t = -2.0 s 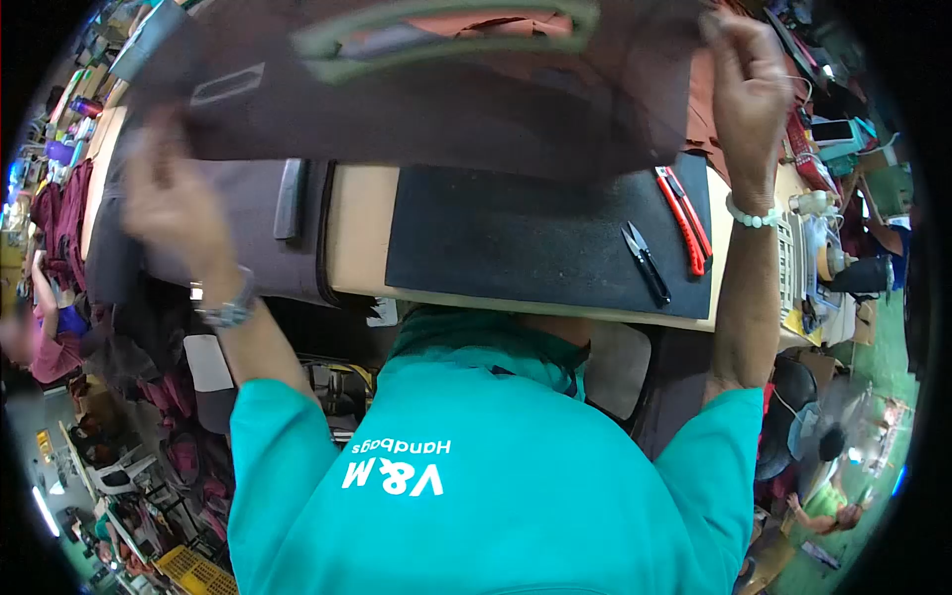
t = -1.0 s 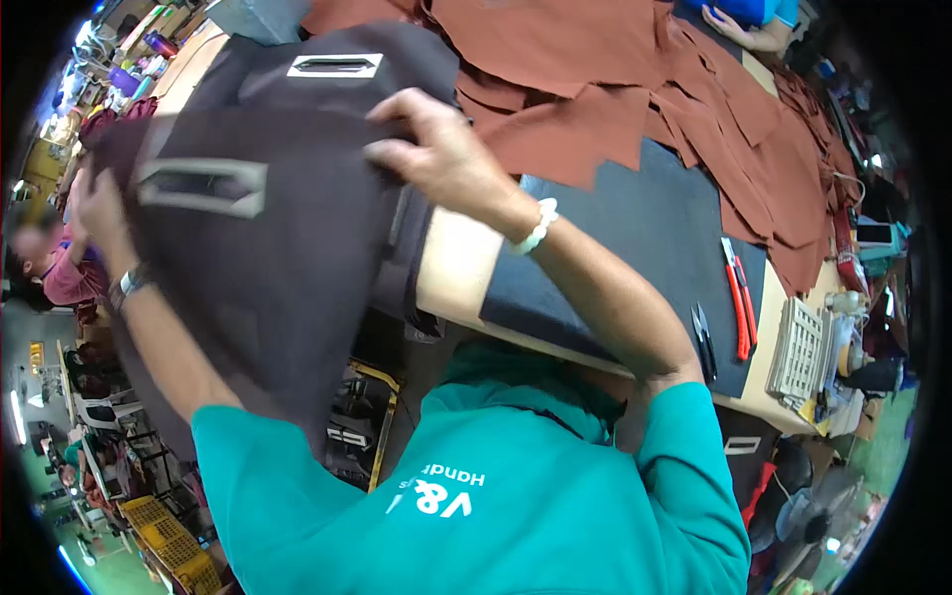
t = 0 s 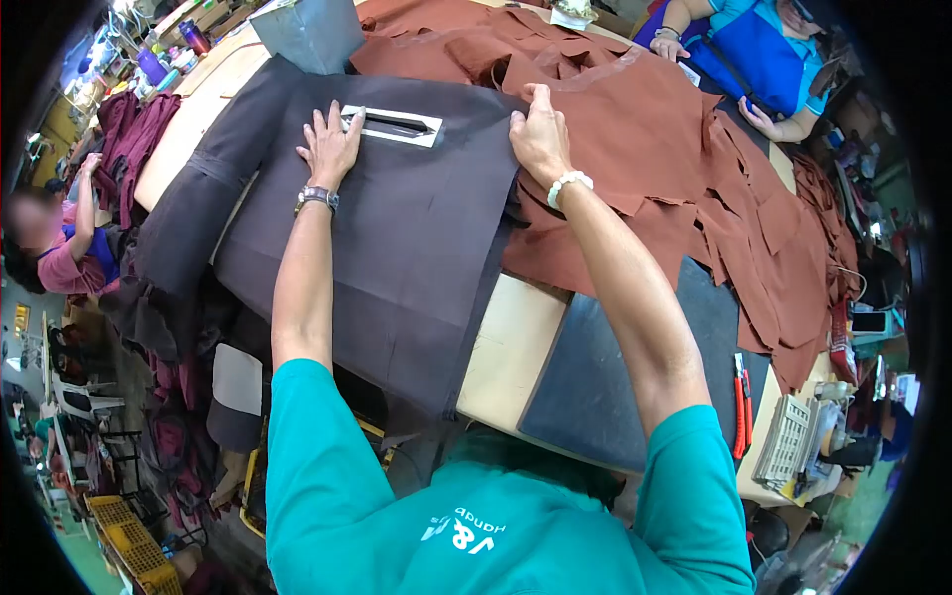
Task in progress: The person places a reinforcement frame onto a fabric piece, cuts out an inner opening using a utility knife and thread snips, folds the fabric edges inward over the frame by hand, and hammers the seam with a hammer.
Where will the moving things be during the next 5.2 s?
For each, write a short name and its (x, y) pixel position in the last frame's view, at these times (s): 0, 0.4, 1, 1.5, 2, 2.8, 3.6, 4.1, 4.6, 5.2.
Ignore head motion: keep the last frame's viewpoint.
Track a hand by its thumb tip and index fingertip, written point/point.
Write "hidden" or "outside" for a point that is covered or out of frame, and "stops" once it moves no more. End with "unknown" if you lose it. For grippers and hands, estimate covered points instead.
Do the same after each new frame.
dark fabric panel with white frame: (379, 238) (380, 239) (386, 250) (423, 256) stops
hammer: hidden hidden hidden (511, 163) (467, 275) stops
dark fabric panel with white frame: (725, 540) (725, 540) (725, 540) (725, 540) (725, 540) (683, 545) (777, 448) (674, 435) (672, 405) (627, 436)
left hand: (363, 115)/(332, 102) (355, 100)/(321, 87) (429, 131)/(382, 102) (438, 147)/(385, 104) (420, 139)/(378, 104) (629, 422)/(657, 365) (696, 397)/(715, 412) (667, 444)/(695, 404) (692, 427)/(697, 422) (605, 338)/(593, 338)
right hand: (518, 114)/(530, 90) (524, 131)/(537, 116) (474, 229)/(495, 193) (489, 190)/(515, 134) (524, 292)/(550, 248) (684, 571)/(678, 584) (729, 525)/(741, 510) (718, 399)/(709, 365) (709, 431)/(714, 395) (690, 430)/(702, 417)

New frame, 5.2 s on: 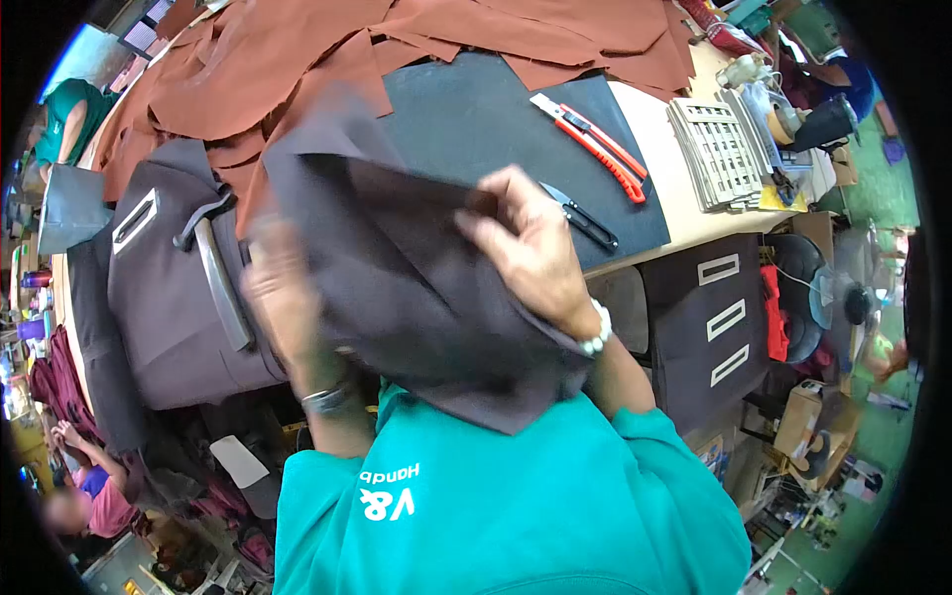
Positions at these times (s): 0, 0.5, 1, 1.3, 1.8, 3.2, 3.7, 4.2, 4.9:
dark fabric panel with white frame: (409, 283) (220, 437) (352, 279) (351, 270) (367, 261) (342, 255) stops
red utility knife: (593, 146) (593, 146) (593, 146) (593, 146) (593, 146) (543, 148) (480, 176) (477, 179) (455, 160)
left hand: (273, 230)/(282, 235) (123, 267)/(116, 265) (457, 190)/(430, 154) (481, 254)/(437, 158) (530, 297)/(524, 213) (492, 229)/(416, 132) unknown
right hand: (461, 223)/(466, 198) (335, 304)/(322, 242) (507, 231)/(531, 153) (543, 253)/(565, 191) (579, 228)/(595, 197) (552, 180)/(555, 150) (501, 200)/(482, 156) (495, 197)/(474, 156) (477, 168)/(458, 146)

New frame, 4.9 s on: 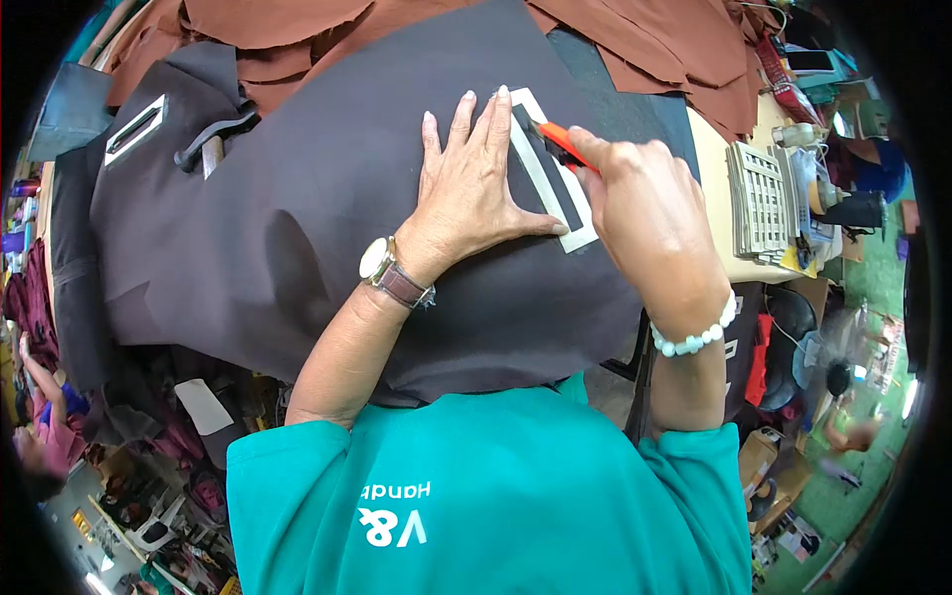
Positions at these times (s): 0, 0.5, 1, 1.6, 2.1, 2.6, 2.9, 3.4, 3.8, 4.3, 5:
dark fabric panel with white frame: (372, 208) (372, 208) (372, 208) (448, 225) (442, 237) (437, 258) (454, 272) (468, 285) (468, 291) (437, 263) (441, 272)
red utility knife: (565, 146) (589, 202) (609, 253) (672, 154) (679, 174) stops
black thread snips: (629, 199) (629, 199) (629, 199) (629, 199) (671, 163) (585, 217) (599, 227) (611, 243) (609, 246) (600, 261) (603, 265)
left hand: (555, 229)/(503, 94) (554, 234)/(501, 92) (551, 230)/(502, 90) (379, 96)/(362, 76) (460, 110)/(440, 133) (527, 127)/(466, 133) (542, 144)/(526, 143) (567, 183)/(565, 170) (572, 187)/(570, 178) (562, 182)/(556, 165) (580, 213)/(575, 189)
right hand: (588, 163)/(568, 130) (611, 237)/(601, 194) (638, 289)/(637, 243) (669, 180)/(682, 165) (670, 152)/(661, 146) (592, 184)/(552, 174) (609, 199)/(589, 196) (617, 215)/(610, 224) (610, 217)/(610, 221) (615, 242)/(604, 249) (617, 245)/(609, 253)

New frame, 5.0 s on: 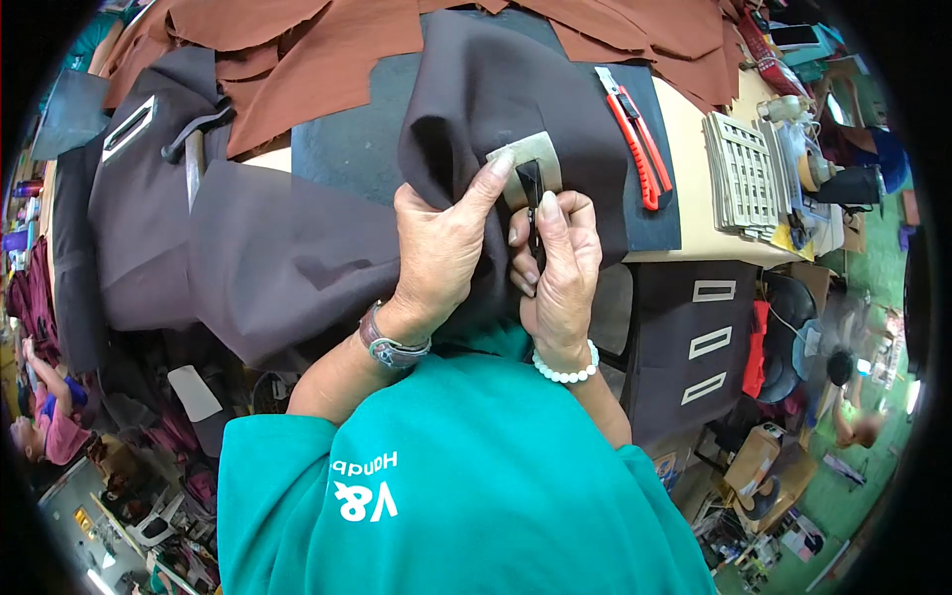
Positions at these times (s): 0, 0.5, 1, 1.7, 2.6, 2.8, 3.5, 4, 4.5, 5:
dark fabric panel with white frame: (379, 238) (374, 213) (375, 220) (415, 196) (127, 226) (240, 182) (369, 146) (361, 155) (365, 156) (363, 135)
black thread snips: (534, 219) (603, 232) (547, 194) (599, 223) hidden hidden (523, 203) (533, 194) (532, 204) (512, 212)
left hand: (500, 164)/(496, 143) (490, 137)/(488, 119) (494, 163)/(500, 143) (399, 56)/outside (46, 144)/(47, 155) (262, 85)/(278, 97) (463, 110)/(473, 104) (485, 130)/(498, 126) (493, 140)/(502, 136) (469, 132)/(476, 130)
right hand: (554, 201)/(550, 211) (557, 208)/(577, 170) (560, 175)/(539, 146) (554, 223)/(558, 193) (619, 174)/(605, 152) (626, 175)/(607, 151) (536, 182)/(524, 180) (548, 167)/(541, 170) (548, 170)/(548, 175) (541, 194)/(532, 201)

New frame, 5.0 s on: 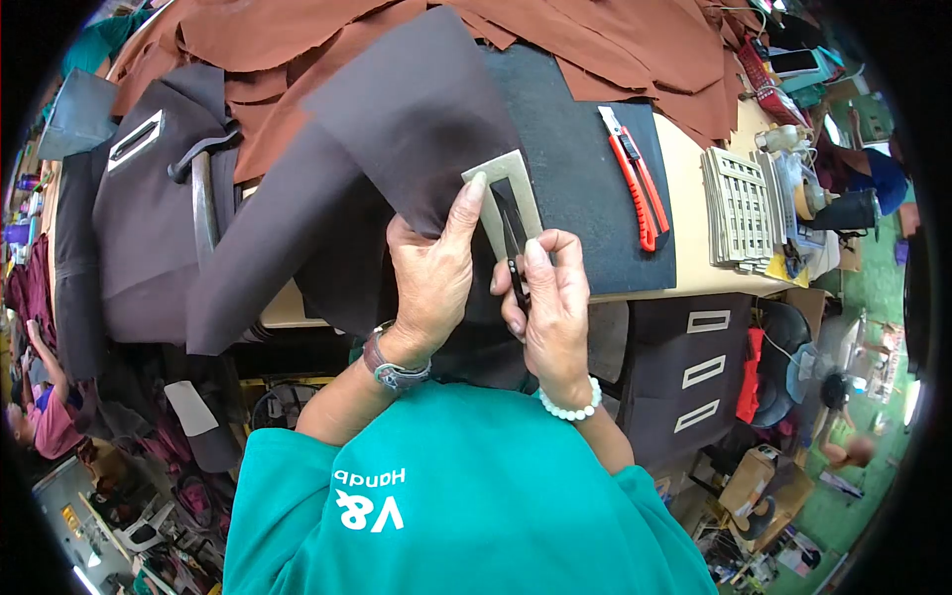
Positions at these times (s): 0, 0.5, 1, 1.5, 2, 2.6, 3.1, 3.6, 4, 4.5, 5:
dark fabric panel with white frame: (372, 178) (371, 189) (360, 204) (350, 211) (347, 218) (349, 229) (363, 240) (360, 229) (361, 232) (354, 235) (346, 243)
black thread snips: (515, 260) (526, 256) (532, 261) (587, 189) (591, 195) (595, 202) stops
left hand: (476, 183)/(483, 180) (484, 204)/(492, 210) (496, 203)/(502, 195) (466, 177)/(471, 160) (480, 194)/(488, 185) (454, 171)/(457, 149) (346, 211)/(324, 168) (449, 242)/(460, 230) (441, 243)/(457, 231) (397, 240)/(394, 224) (392, 237)/(377, 208)
right hand: (543, 243)/(534, 248) (550, 235)/(546, 234) (544, 237)/(548, 235) (579, 185)/(591, 164) (502, 200)/(500, 183) (506, 209)/(519, 160) (536, 254)/(530, 192) (523, 255)/(532, 208) (538, 252)/(552, 207) (488, 234)/(521, 167) (406, 221)/(411, 153)

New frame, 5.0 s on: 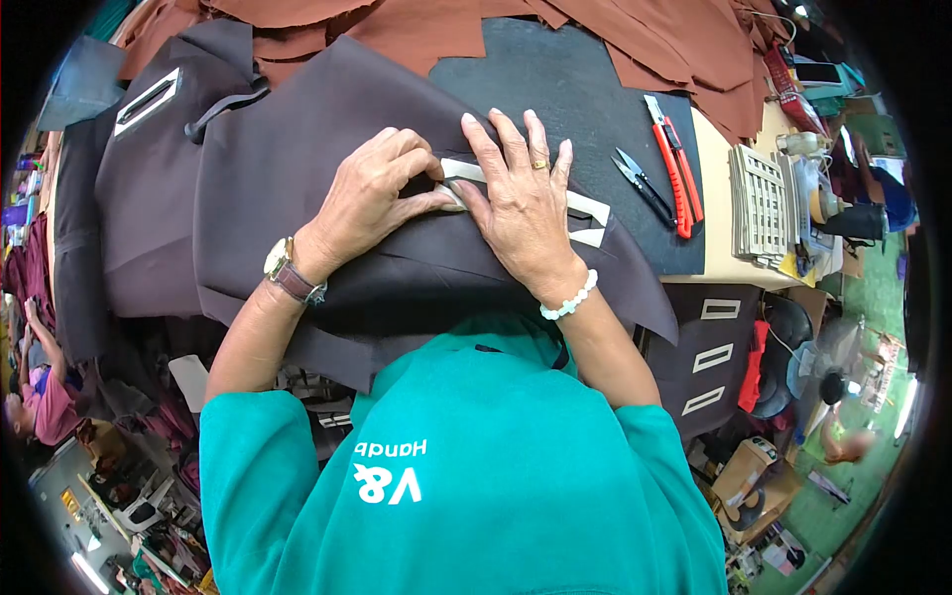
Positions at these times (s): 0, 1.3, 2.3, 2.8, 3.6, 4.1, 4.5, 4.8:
dark fabric panel with white frame: (394, 208) (473, 18) (512, 115) (515, 117) (507, 120) (492, 124) (491, 126) (482, 115)
left hand: (444, 205)/(432, 173) (507, 87)/(541, 54) (554, 235)/(534, 210) (522, 238)/(539, 225) (469, 243)/(463, 231) (446, 246)/(436, 231) (443, 264)/(423, 223) (349, 215)/(329, 196)
right hand: (458, 190)/(472, 120) (706, 77)/(714, 63) (593, 231)/(593, 199) (597, 255)/(594, 228) (529, 222)/(551, 166) (495, 223)/(510, 168) (462, 264)/(473, 175) (480, 160)/(482, 117)

